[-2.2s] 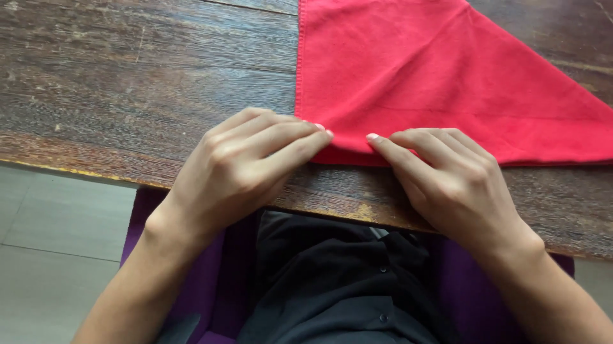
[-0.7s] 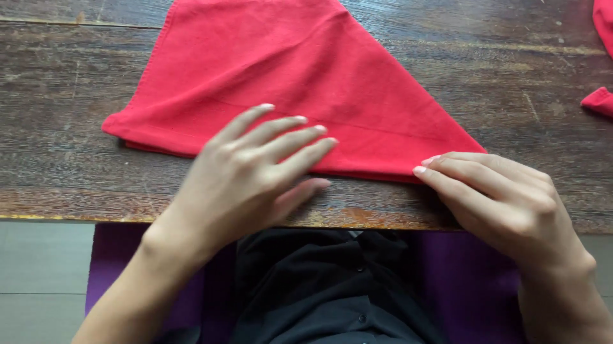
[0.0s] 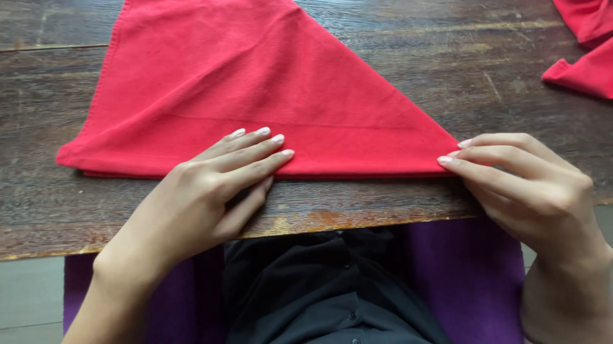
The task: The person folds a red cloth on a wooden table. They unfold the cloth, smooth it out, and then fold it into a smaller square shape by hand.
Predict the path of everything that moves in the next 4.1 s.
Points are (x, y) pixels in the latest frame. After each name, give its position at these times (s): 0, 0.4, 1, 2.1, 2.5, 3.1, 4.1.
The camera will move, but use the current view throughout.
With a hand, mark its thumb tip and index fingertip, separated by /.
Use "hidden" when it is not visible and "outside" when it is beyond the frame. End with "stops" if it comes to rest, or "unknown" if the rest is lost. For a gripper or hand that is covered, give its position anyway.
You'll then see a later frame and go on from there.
red cloth napkin: (239, 96) (238, 101) (298, 93) (271, 78) (255, 100) stops
left hand: (266, 190)/(291, 155) (271, 196)/(289, 156) (322, 241)/(341, 196) (313, 71)/(286, 30) (347, 186)/(347, 141) (368, 203)/(358, 215) (337, 207)/(338, 190)
right hand: (454, 168)/(443, 162) (468, 197)/(441, 174) unknown

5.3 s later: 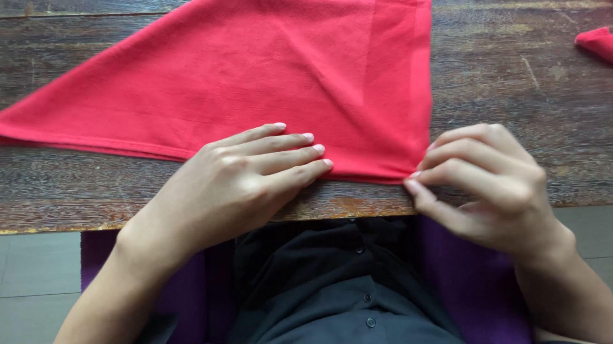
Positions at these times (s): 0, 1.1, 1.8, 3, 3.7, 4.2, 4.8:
red cloth napkin: (283, 81) (343, 93) (350, 97) (364, 82) (304, 73) (301, 76) (298, 75)
left hand: (306, 186)/(329, 170) (285, 199)/(305, 180) (231, 193)/(261, 176) (134, 183)/(179, 166) (95, 122)/(91, 99) (91, 116)/(92, 89) (358, 186)/(364, 135)
right hand: (405, 179)/(420, 183) (497, 158)/(493, 154) (414, 161)/(396, 155) (451, 121)/(442, 125) (449, 151)/(452, 148) (441, 164)/(440, 148) (449, 160)/(443, 149)

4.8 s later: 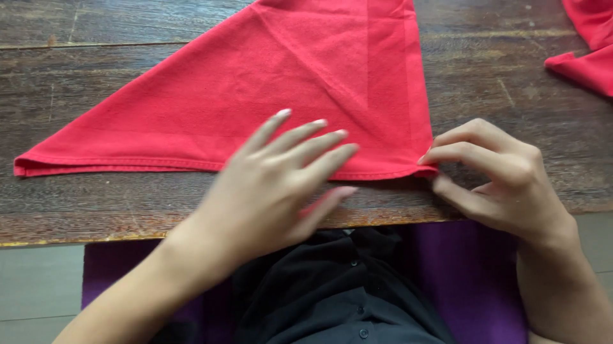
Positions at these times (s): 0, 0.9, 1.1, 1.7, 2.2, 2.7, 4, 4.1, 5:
red cloth napkin: (292, 96) (294, 103) (289, 106) (291, 104) (309, 98) (310, 101) (309, 102) (310, 101) (292, 99)
left hand: (347, 195)/(351, 148) (361, 187)/(345, 173) (395, 236)/(376, 196) (340, 211)/(355, 148) (370, 153)/(354, 93) (348, 208)/(365, 137) (332, 194)/(361, 162) (338, 185)/(360, 161) (428, 91)/(424, 53)
right hand: (431, 171)/(425, 160) (393, 274)/(370, 257) (410, 188)/(396, 176) (417, 206)/(389, 171) (389, 240)/(369, 158) (410, 240)/(386, 168) (426, 217)/(396, 180) (427, 218)/(396, 180) (437, 164)/(456, 169)

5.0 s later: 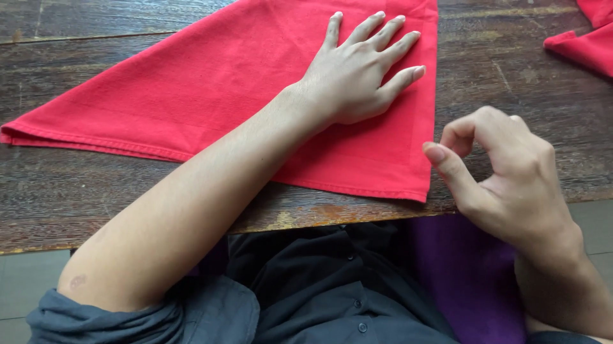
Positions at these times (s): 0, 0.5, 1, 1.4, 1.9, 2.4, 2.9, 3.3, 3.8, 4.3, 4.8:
red cloth napkin: (278, 86) (264, 80) (265, 84) (264, 85) (254, 69) (276, 77) (282, 74) (283, 75) (297, 73) (238, 101) (196, 124)
left hand: (420, 73)/(416, 32) (402, 55)/(398, 20) (413, 68)/(398, 20) (412, 53)/(396, 7) unknown
right hand: (428, 151)/(449, 156) (373, 229)/(388, 178) (373, 223)/(398, 182) (377, 223)/(397, 179) (377, 223)/(393, 168) (424, 175)/(432, 155) (427, 184)/(430, 160) (421, 184)/(435, 149) (427, 205)/(432, 167) (439, 166)/(454, 120) (435, 171)/(440, 147)

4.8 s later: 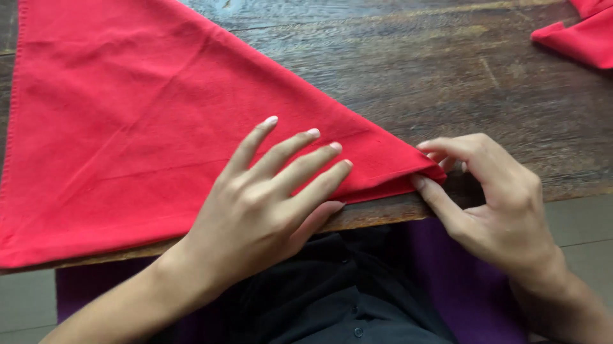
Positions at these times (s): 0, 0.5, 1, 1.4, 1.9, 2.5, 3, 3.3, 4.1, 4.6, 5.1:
red cloth napkin: (168, 134) (174, 139) (187, 132) (192, 139) (213, 123) (269, 132) (247, 77) (250, 83) (325, 88) (329, 93) (302, 96)
left hand: (339, 203)/(340, 171) (309, 208)/(334, 190) (300, 221)/(324, 181) (199, 145)/(178, 92) (215, 209)/(208, 143) (263, 321)/(274, 229) (285, 1)/outside (281, 48)/(275, 2) (189, 289)/(202, 205) (144, 280)/(190, 258) unknown
right hand: (421, 172)/(424, 148) (435, 161)/(423, 161) (450, 213)/(430, 181) (323, 176)/(329, 108) (362, 158)/(373, 73) (408, 178)/(391, 92) (414, 175)/(414, 83) (394, 177)/(392, 100) (437, 90)/(452, 60) (437, 94)/(461, 56) (365, 205)/(341, 132)

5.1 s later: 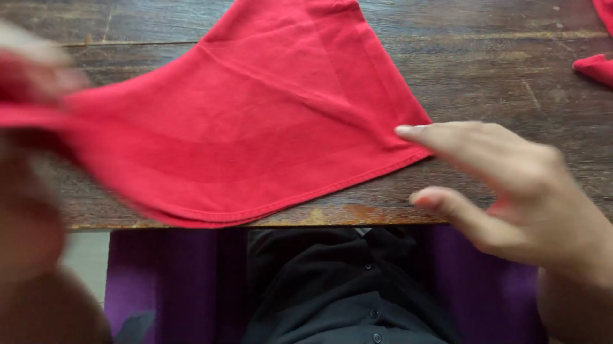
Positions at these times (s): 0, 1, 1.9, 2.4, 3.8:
red cloth napkin: (366, 101) (318, 101) (310, 135) (309, 130) (312, 124)
right hand: (423, 199)/(406, 133) (428, 131)/(433, 136) (412, 194)/(421, 187) (413, 182)/(413, 173) (377, 244)/(361, 164)

